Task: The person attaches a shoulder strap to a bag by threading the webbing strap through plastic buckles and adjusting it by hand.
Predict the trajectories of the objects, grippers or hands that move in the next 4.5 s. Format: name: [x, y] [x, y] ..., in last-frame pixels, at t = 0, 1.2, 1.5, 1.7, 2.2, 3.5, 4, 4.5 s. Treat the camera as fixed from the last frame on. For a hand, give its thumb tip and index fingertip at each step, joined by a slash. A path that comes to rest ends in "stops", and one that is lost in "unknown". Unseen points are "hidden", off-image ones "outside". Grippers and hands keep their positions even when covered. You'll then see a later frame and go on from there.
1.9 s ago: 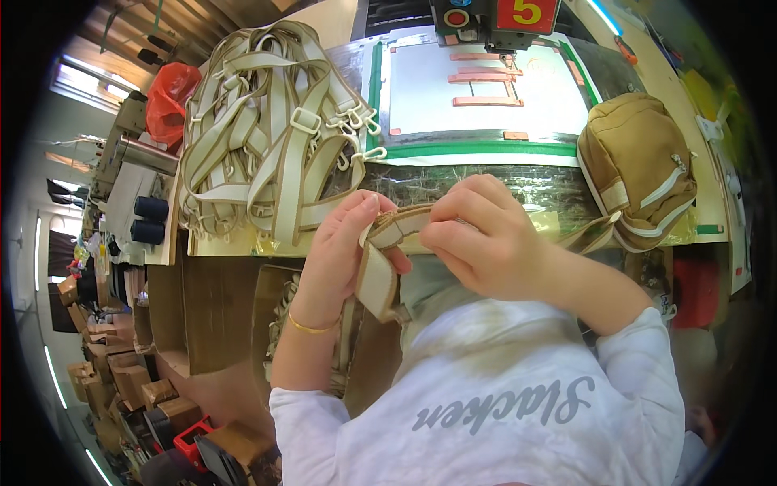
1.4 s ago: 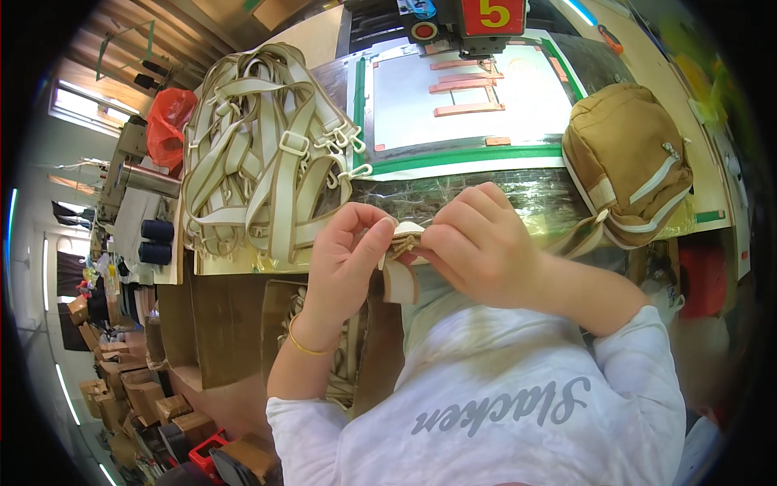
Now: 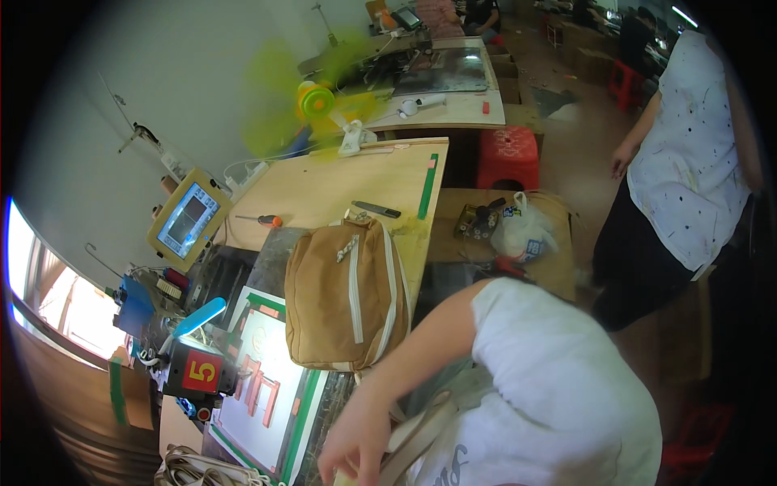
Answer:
tan zippered fabric bag: [346, 294] [346, 294] [346, 294] [346, 294] [326, 294] [285, 477] [297, 436] hidden
cream and tan webbing strap with slider buckle: [413, 437] [387, 443] [411, 437] [408, 437] [399, 388] [259, 325] [194, 339] hidden
left hand: outside outside outside outside [323, 410]/[285, 382] outside outside/[260, 483] outside
right hand: outside/[347, 480] [420, 357]/[422, 345] [492, 352]/[483, 341] [411, 382]/[378, 358] [374, 363]/[378, 355] [345, 154]/[317, 162] [237, 113]/[217, 112] unknown

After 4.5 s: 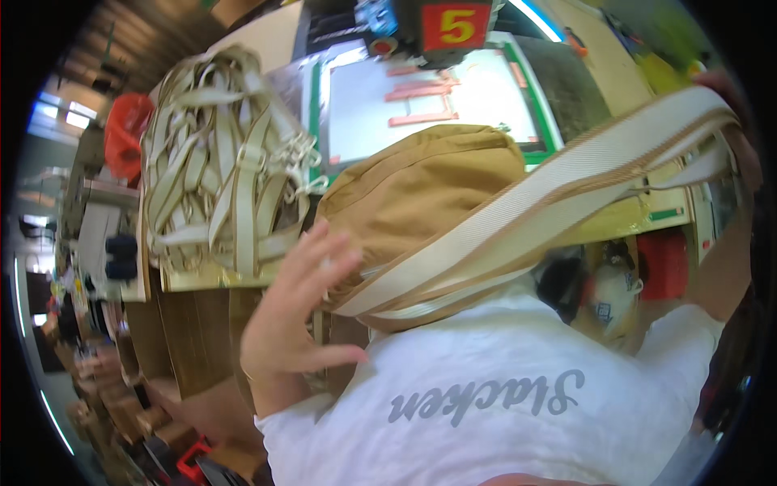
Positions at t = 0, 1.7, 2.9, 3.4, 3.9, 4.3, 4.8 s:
cream and tan webbing strap with slider buckle: hidden [485, 236] [536, 222] [533, 269] [580, 253] [433, 257] [690, 171]
left hand: [367, 343]/[358, 253] [383, 172]/[401, 127] [358, 270]/[357, 251] [334, 259]/[339, 251] [416, 266]/[427, 256] [398, 278]/[396, 245] [441, 260]/[435, 110]

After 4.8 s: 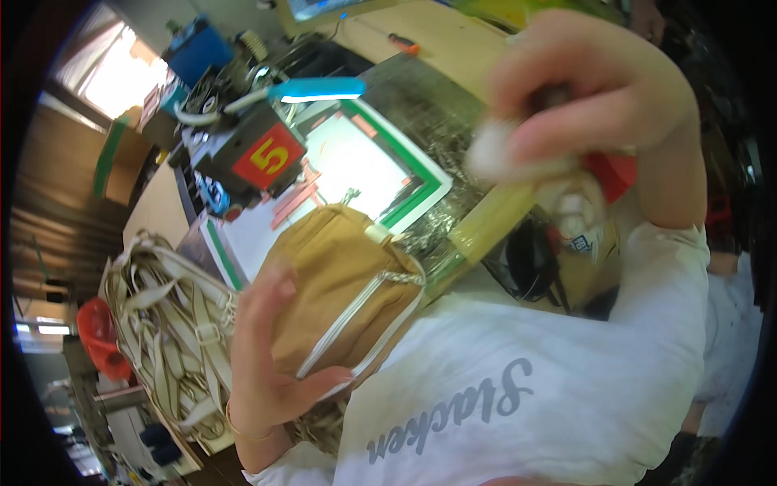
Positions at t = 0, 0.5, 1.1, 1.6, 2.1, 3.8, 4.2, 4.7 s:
cream and tan webbing strap with slider buckle: [522, 160] [442, 253] [424, 214] [456, 219] [476, 205] [133, 388] [192, 400] [314, 379]
left hand: [354, 371]/[274, 283] [110, 439]/[95, 442] [59, 333]/[41, 334] [46, 312]/[28, 301] [60, 335]/[42, 317] unknown
right hand: [515, 159]/[503, 134] [595, 84]/[565, 64] [543, 123]/[544, 124] [545, 123]/[541, 127] [588, 128]/[554, 79] [384, 271]/[323, 227] [490, 185]/[420, 138] [415, 225]/[386, 200]

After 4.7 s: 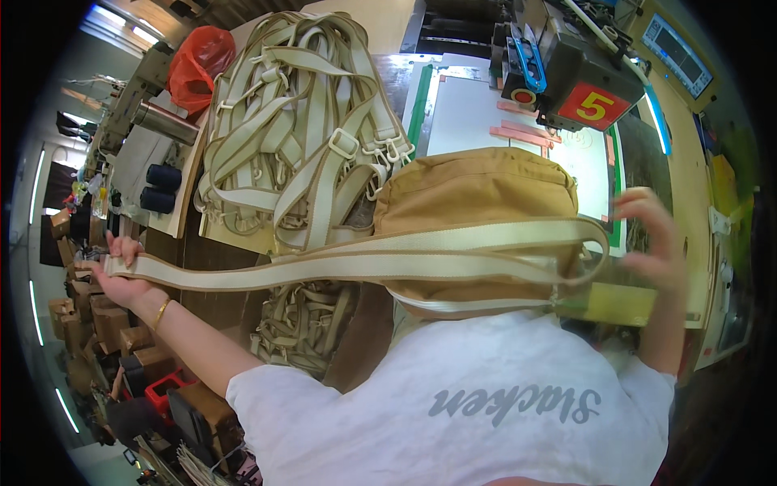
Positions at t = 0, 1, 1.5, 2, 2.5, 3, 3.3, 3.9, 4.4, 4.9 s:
tan zippered fabric bag: [476, 219] [476, 219] [476, 219] [476, 219] [478, 215] [489, 217] [486, 220] [498, 223] stops
cream and tan webbing strap with slider buckle: [364, 259] [413, 292] [353, 348] [360, 335] [353, 299] [362, 281] [364, 282] [406, 290] [441, 292] [544, 313]
left hand: [93, 259]/[110, 233] [342, 292]/[333, 152] [157, 346]/[152, 333] [368, 346]/[355, 292] [349, 298]/[351, 290] [370, 274]/[373, 266] [375, 276]/[374, 266] [389, 288]/[379, 263] [414, 282]/[420, 260] [329, 298]/[348, 215]
right hand: [627, 266]/[626, 230] [478, 336]/[503, 269] [574, 339]/[577, 313] [406, 345]/[411, 331] [386, 291]/[389, 279] [393, 277]/[384, 257] [386, 273]/[387, 265] [419, 292]/[427, 286] [488, 301]/[478, 302] [668, 379]/[673, 382]

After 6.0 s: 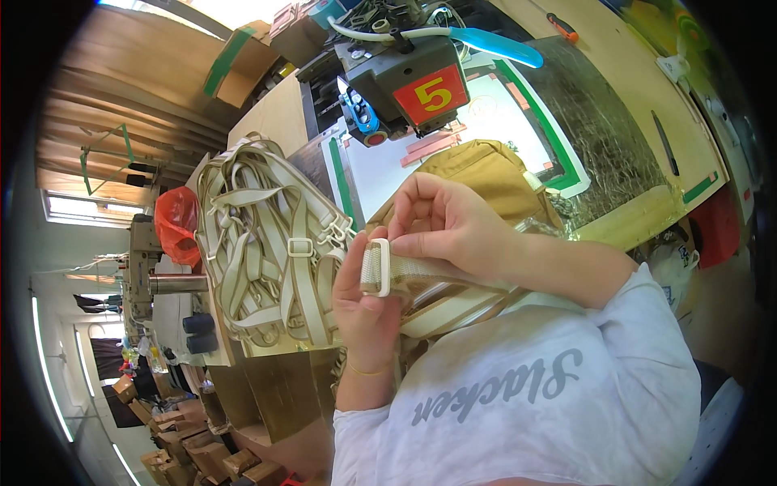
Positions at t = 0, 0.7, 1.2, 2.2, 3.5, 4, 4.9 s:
cream and tan webbing strap with slider buckle: [431, 279] [463, 232] [429, 284] [447, 286] [393, 306] [298, 366] [506, 238]
left hand: [368, 303]/[358, 232] [439, 303]/[401, 256] [466, 301]/[423, 257] [449, 299]/[428, 280] [299, 352]/[299, 348] [223, 425]/[168, 419] [345, 332]/[410, 298]
right hand: [395, 258]/[396, 232] [507, 170]/[502, 172] [450, 258]/[438, 241] [452, 315]/[427, 275] [477, 280]/[455, 246] [411, 329]/[371, 283] unknown

